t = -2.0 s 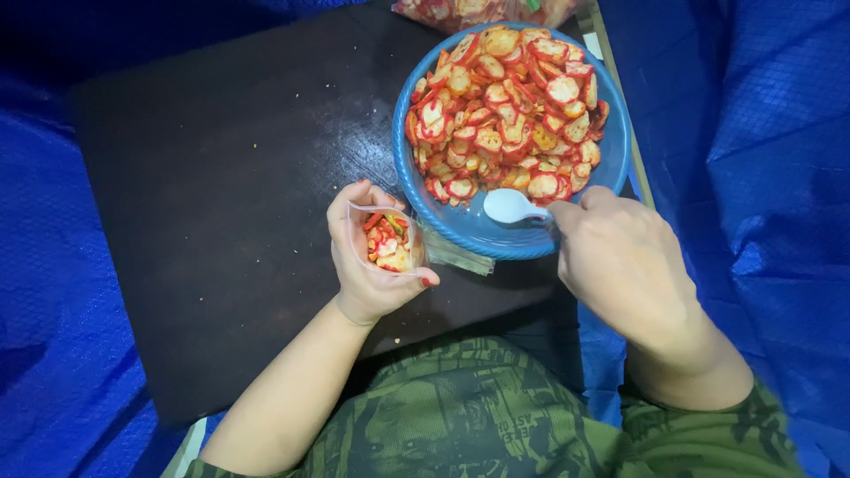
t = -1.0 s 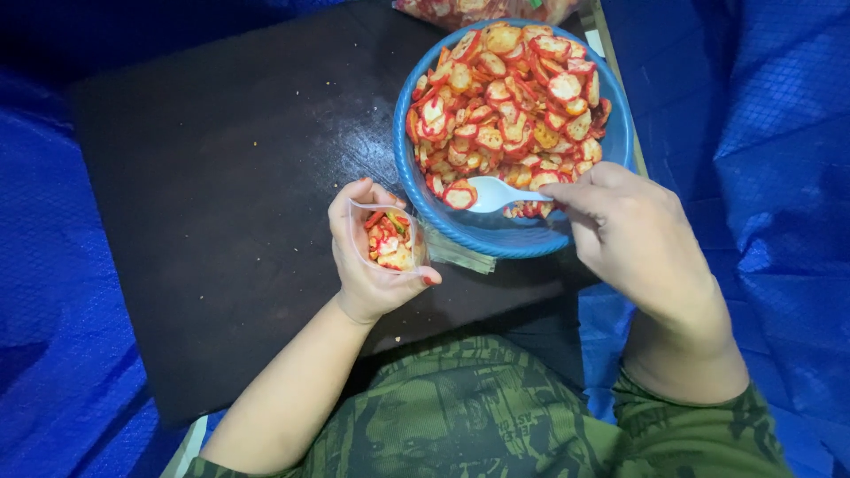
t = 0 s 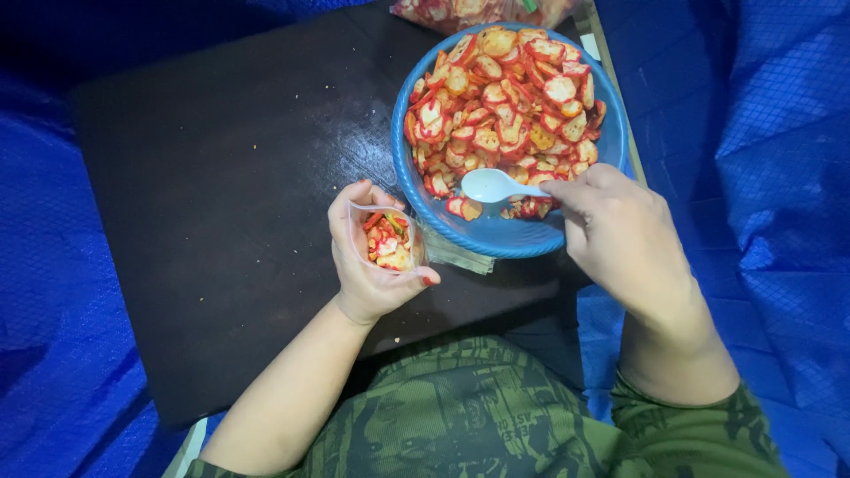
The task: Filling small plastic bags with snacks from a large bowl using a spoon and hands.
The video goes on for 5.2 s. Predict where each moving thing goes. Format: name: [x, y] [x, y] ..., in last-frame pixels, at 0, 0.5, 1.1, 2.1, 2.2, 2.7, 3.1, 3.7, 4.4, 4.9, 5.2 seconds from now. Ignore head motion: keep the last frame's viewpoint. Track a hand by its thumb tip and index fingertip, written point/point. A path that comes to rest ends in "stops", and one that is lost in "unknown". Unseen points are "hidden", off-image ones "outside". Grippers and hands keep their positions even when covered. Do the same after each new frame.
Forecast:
small clear zip bag of snacks: [386, 240] [386, 240] [388, 239] [377, 237] [358, 243] [340, 353] [327, 254] [316, 204] [317, 191] [316, 181] [322, 198]
white plastic spoon: [521, 189] [522, 194] [511, 206] [527, 183] [534, 186] [526, 202] stops
left hand: [434, 280]/[367, 184] [433, 280]/[366, 185] [434, 280]/[367, 185] [425, 263]/[365, 191] [401, 259]/[344, 190] [293, 454]/[336, 269] [351, 315]/[320, 245] [346, 254]/[329, 183] [348, 235]/[322, 176] [330, 216]/[309, 169] [343, 232]/[317, 184]
right hand: [568, 211]/[545, 187] [572, 214]/[549, 197] [560, 214]/[529, 200] [584, 212]/[555, 193] [572, 214]/[553, 194] [360, 377]/[350, 254] [331, 304]/[332, 242] [329, 245]/[334, 196] [334, 233]/[336, 162] [349, 209]/[333, 167] [325, 243]/[321, 198]

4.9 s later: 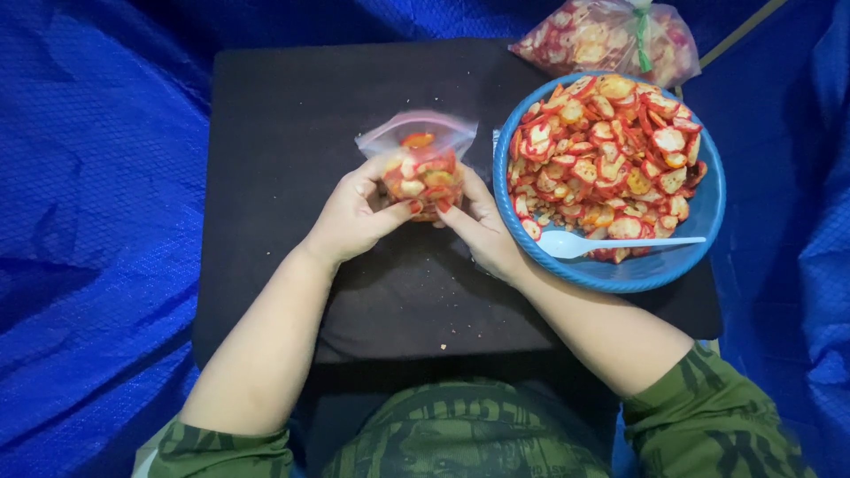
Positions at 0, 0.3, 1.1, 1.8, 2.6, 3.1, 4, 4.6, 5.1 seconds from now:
small clear zip bag of snacks: [420, 170] [422, 187] [421, 185] [417, 183] [417, 200] [415, 208] [415, 211] [417, 217] [415, 219]
left hand: [424, 205]/[418, 157] [429, 224]/[417, 175] [429, 206]/[420, 158] [429, 220]/[420, 160] [430, 212]/[425, 170] [406, 183]/[407, 169] [407, 182]/[409, 177] [404, 184]/[409, 185] [413, 192]/[407, 193]
right hand: [441, 204]/[437, 163] [413, 228]/[422, 185] [426, 213]/[430, 182] [440, 209]/[443, 187] [439, 204]/[431, 177] [434, 219]/[429, 184] [435, 221]/[427, 191] [432, 225]/[429, 201] [430, 225]/[424, 202]

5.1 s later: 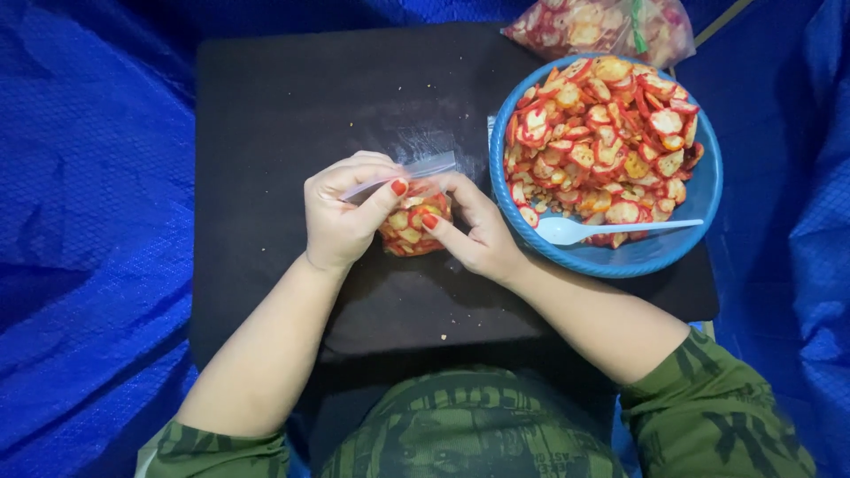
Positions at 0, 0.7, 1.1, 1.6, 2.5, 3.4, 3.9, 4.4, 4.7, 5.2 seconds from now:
small clear zip bag of snacks: [412, 208] [411, 208] [412, 203] [378, 227] [413, 289] [438, 291] [426, 282] [433, 275] [423, 277] [430, 285]
left hand: [409, 181]/[403, 183] [386, 170]/[383, 188] [400, 245]/[390, 158] [380, 230]/[371, 194] [328, 255]/[359, 216] [444, 315]/[415, 269] [436, 297]/[413, 259] [422, 281]/[412, 257] [401, 277]/[405, 241] [413, 287]/[417, 253]
right hand: [427, 214]/[421, 191] [429, 215]/[419, 188] [436, 212]/[432, 188] [414, 274]/[407, 194] [450, 310]/[449, 237] [446, 314]/[452, 276] [443, 288]/[449, 255] [471, 256]/[456, 248] [456, 276]/[454, 258] [447, 285]/[441, 261]

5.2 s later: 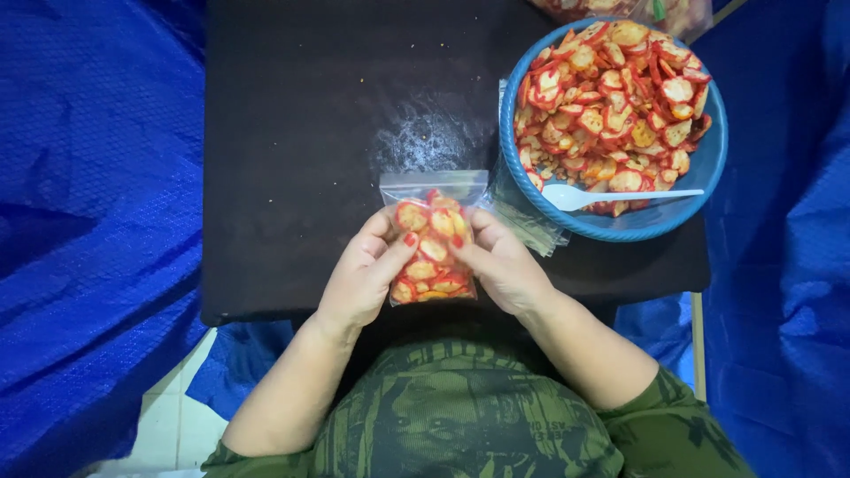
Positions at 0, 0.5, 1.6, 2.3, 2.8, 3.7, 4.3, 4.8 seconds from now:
small clear zip bag of snacks: [433, 239] [446, 242] [430, 211] [431, 228] [429, 240] [421, 219] [403, 229] [374, 200]
left hand: [417, 238]/[422, 207] [449, 288]/[429, 219] [429, 257]/[407, 199] [420, 243]/[412, 220] [430, 248]/[417, 226] [413, 248]/[401, 197] [424, 253]/[397, 203] [371, 221]/[350, 197]
right hand: [449, 240]/[445, 218] [466, 219]/[466, 221] [444, 259]/[439, 221] [453, 234]/[435, 214] [460, 227]/[443, 207] [449, 242]/[441, 205] [433, 270]/[424, 225] [438, 261]/[449, 190]

